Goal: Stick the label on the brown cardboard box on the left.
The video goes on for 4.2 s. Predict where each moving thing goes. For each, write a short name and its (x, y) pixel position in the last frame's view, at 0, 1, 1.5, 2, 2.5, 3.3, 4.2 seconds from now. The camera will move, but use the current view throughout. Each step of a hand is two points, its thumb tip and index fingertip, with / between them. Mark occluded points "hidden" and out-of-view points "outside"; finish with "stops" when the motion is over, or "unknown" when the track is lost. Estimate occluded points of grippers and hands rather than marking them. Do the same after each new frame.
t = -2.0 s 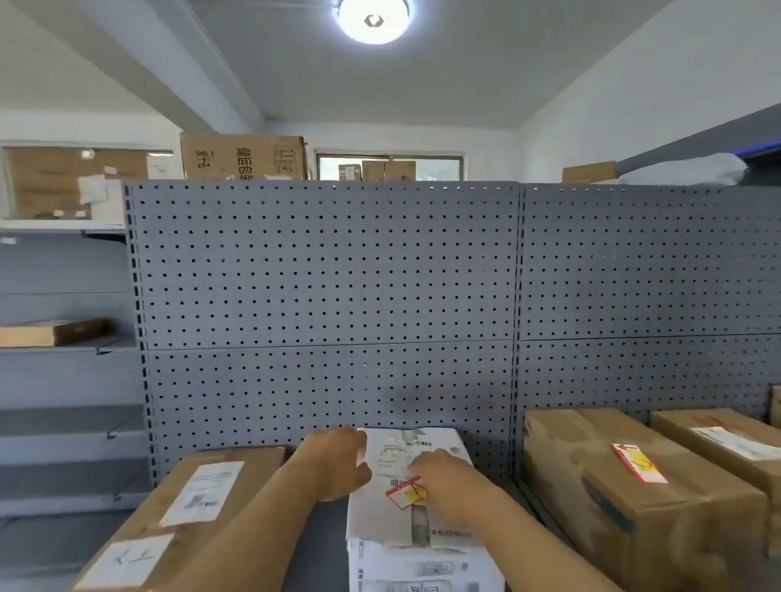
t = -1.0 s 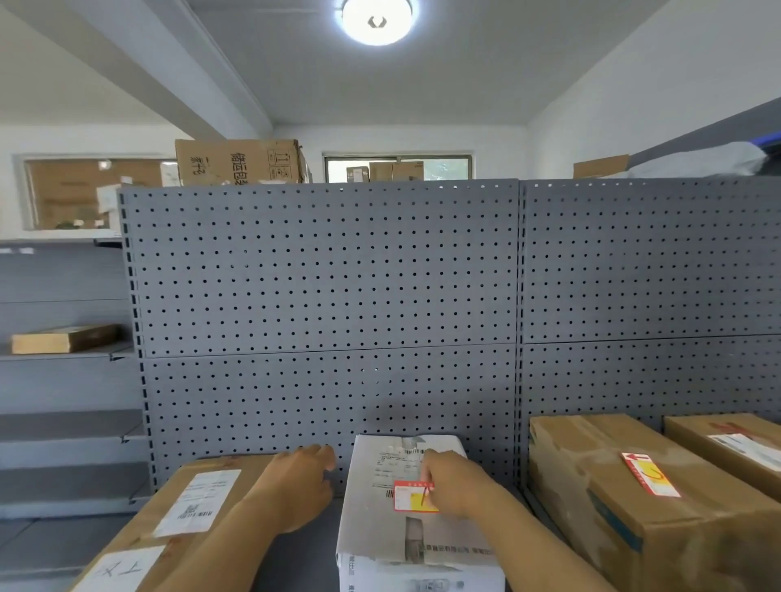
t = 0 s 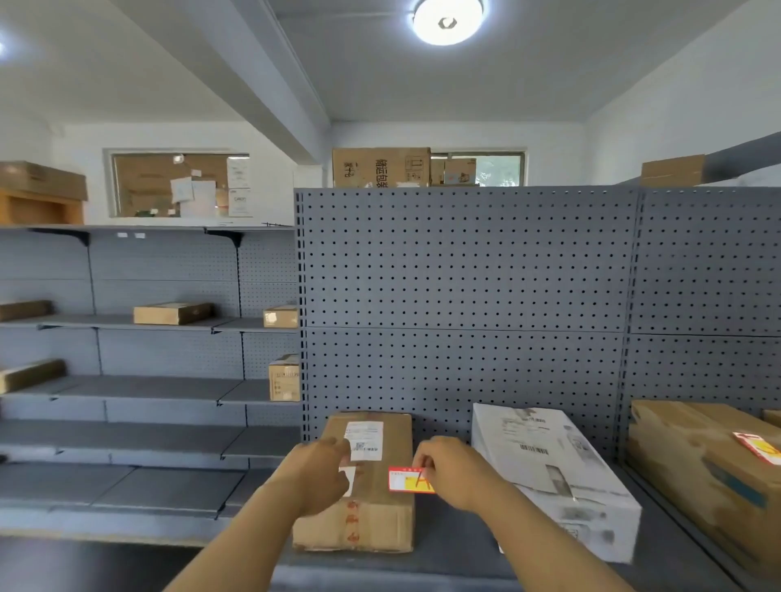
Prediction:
red and yellow label marked A: (411, 480) (365, 557) (360, 557) (363, 559) (361, 561) (352, 578) (359, 572)
left hand: (345, 469)/(353, 453) (314, 575)/(333, 555) (303, 581)/(326, 561) (304, 585)/(329, 554) (304, 583)/(325, 560) (306, 573)/(325, 562) (339, 544)/(360, 536)
right hand: (429, 466)/(415, 466) (386, 533)/(371, 538) (378, 538)/(365, 539) (380, 539)/(365, 543) (377, 539)/(364, 547) (368, 553)/(353, 560) (410, 538)/(396, 539)

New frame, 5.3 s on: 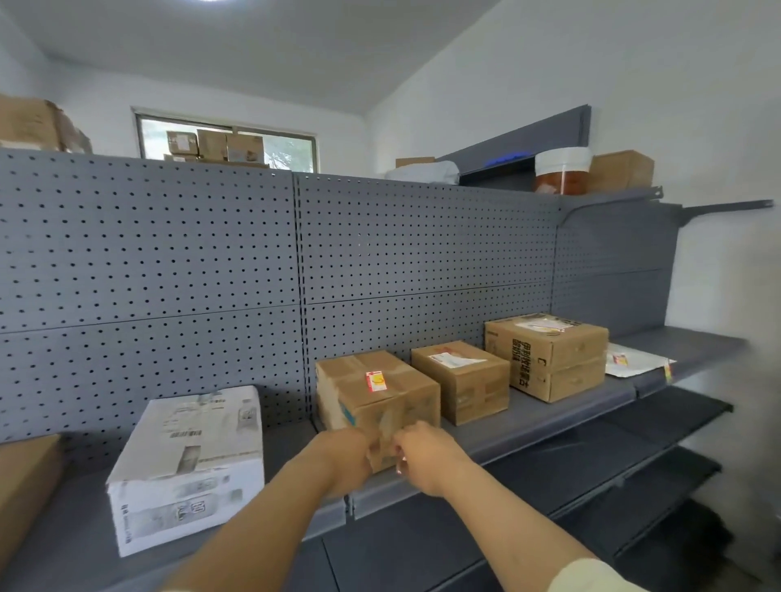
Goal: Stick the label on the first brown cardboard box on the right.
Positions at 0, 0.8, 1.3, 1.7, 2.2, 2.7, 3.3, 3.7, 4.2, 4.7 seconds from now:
red and yellow label marked B: (402, 465) (410, 475) (410, 472) (349, 474) (218, 523) (196, 523) (198, 522) (196, 524) (190, 529) (195, 556)
left hand: (364, 459)/(375, 447) (373, 455)/(379, 448) (353, 478)/(359, 473) (305, 508)/(306, 504) (148, 578)/(169, 558) (141, 588)/(163, 561) outside/(154, 578) outside/(159, 563) (152, 574)/(163, 555) (142, 576)/(162, 556)
right hand: (406, 456)/(399, 446) (428, 462)/(422, 458) (426, 453)/(416, 452) (354, 457)/(352, 462) (235, 506)/(225, 507) (217, 506)/(205, 507) (219, 507)/(206, 507) (216, 510)/(203, 510) (209, 516)/(197, 517) (208, 530)/(197, 530)

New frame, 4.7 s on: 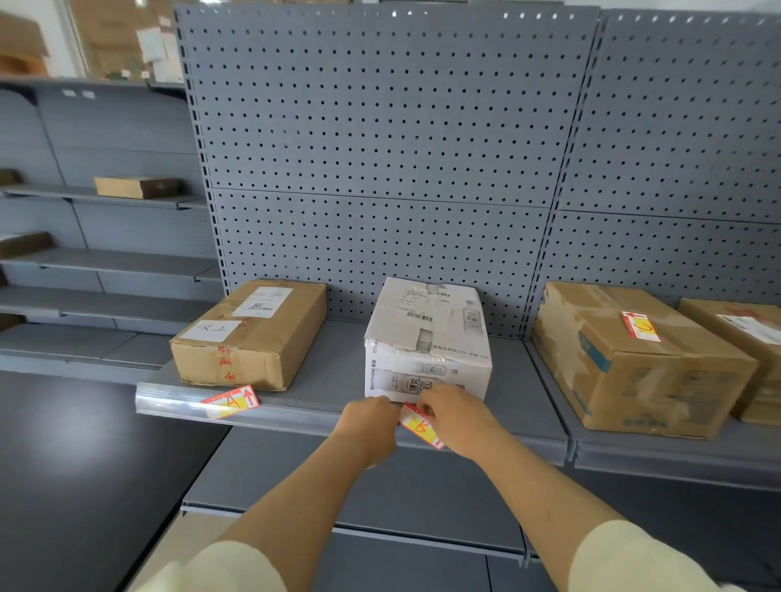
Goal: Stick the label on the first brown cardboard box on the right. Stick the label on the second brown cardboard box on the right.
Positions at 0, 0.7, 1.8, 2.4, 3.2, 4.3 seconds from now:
red and yellow label marked C: (641, 326) (641, 326) (641, 326) (644, 316) (688, 323) (699, 452)
left hand: (381, 421)/(394, 412) (401, 384)/(406, 388) (599, 298)/(592, 300) (589, 291)/(578, 293) (607, 327)/(600, 320) (636, 459)/(636, 444)
right hand: (433, 409)/(422, 404) (473, 409)/(457, 392) (684, 313)/(648, 300) (651, 307)/(634, 303) (696, 312)/(676, 315) (699, 430)/(677, 429)

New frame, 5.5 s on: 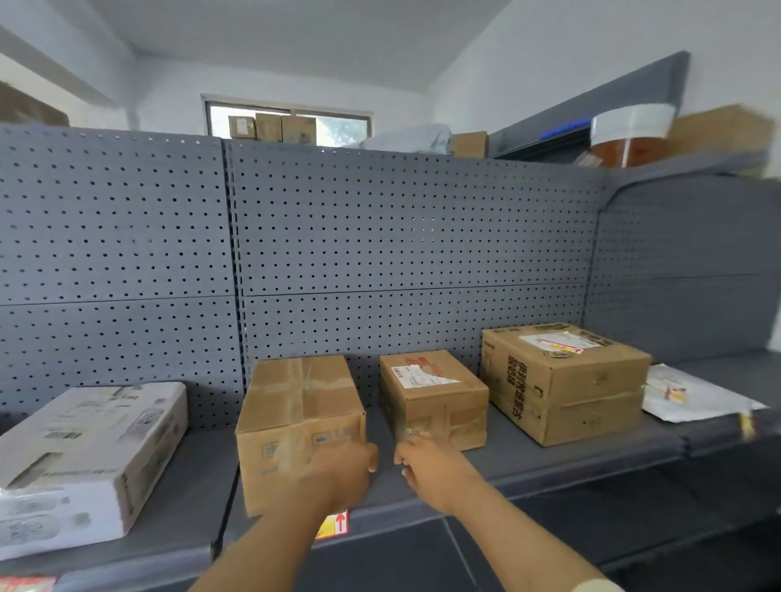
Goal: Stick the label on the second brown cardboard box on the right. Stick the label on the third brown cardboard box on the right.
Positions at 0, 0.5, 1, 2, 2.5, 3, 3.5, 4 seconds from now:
red and yellow label marked D: (561, 347) (561, 347) (561, 347) (552, 344) (556, 345) (554, 339) (497, 354) (470, 443)
left hand: (358, 465)/(367, 454) (509, 441)/(512, 442) (579, 394)/(577, 399) (534, 327)/(536, 328) (526, 326)/(525, 332) (522, 331)/(513, 342) (470, 354)/(467, 356) (447, 433)/(446, 431)
right hand: (408, 459)/(400, 452) (563, 451)/(550, 441) (627, 413)/(619, 412) (558, 338)/(566, 338) (553, 344)/(564, 346) (567, 333)/(564, 336) (507, 346)/(495, 347) (484, 433)/(474, 434)

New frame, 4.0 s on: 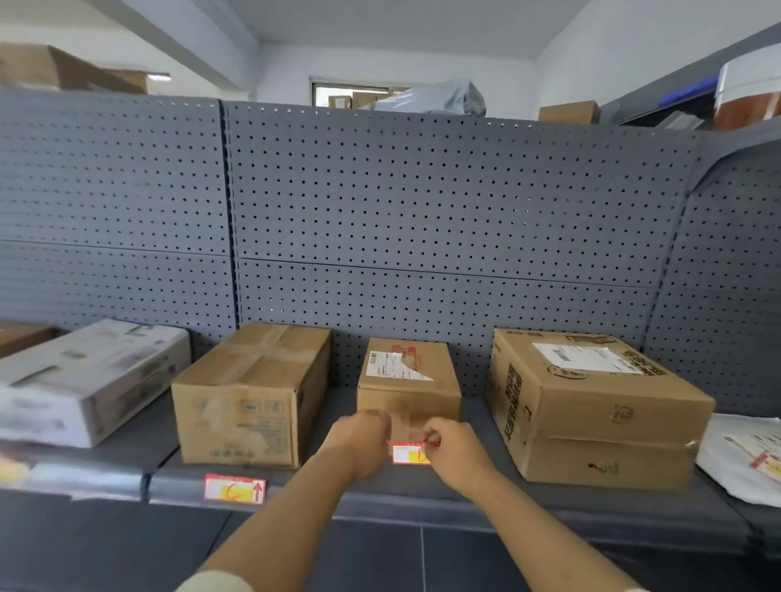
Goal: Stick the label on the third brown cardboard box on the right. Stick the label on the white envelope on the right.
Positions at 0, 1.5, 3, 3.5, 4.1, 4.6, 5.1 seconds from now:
red and yellow label marked D: (411, 453) (403, 508) hidden hidden hidden hidden (384, 499)
red and yellow label marked E: outside outside outside outside outside outside (760, 480)
left hand: (378, 435)/(385, 433) (362, 499)/(375, 495) outside outside outside outside (702, 464)/(703, 457)
right hand: (431, 447)/(417, 445) (418, 489)/(412, 474) outside outside outside outside (778, 482)/(772, 484)

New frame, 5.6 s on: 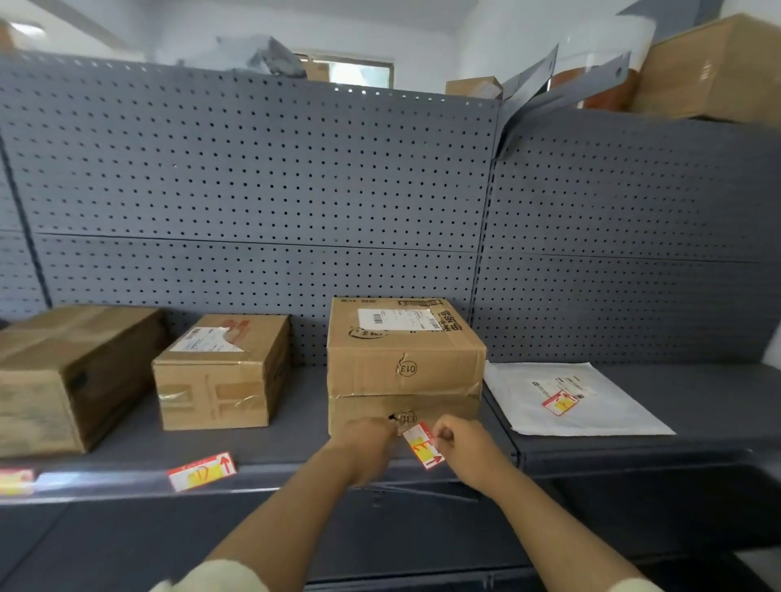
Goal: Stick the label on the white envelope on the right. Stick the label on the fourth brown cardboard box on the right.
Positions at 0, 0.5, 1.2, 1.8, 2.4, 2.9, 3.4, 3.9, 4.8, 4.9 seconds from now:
red and yellow label marked E: (423, 446) (412, 443) (409, 442) (400, 461) (393, 465) (392, 460) (390, 454) hidden hidden hidden
red and yellow label: (561, 403) (561, 403) (561, 403) (561, 403) (561, 403) (561, 403) (561, 403) (558, 402) (574, 407) (581, 407)
left hand: (384, 447)/(389, 437) (372, 482)/(377, 459) (371, 474)/(375, 454) (367, 474)/(376, 458) (359, 456)/(368, 454) (432, 433)/(439, 425) (525, 390)/(532, 383) (530, 373)/(530, 367) (539, 387)/(544, 384) (546, 393)/(551, 391)
right hand: (437, 441)/(434, 445) (424, 435)/(421, 439) (419, 433)/(416, 437) (413, 452)/(404, 445) (420, 455)/(399, 441) (486, 449)/(469, 429) (573, 389)/(560, 377) (580, 388)/(557, 377) (600, 395)/(583, 391) (607, 396)/(589, 391)

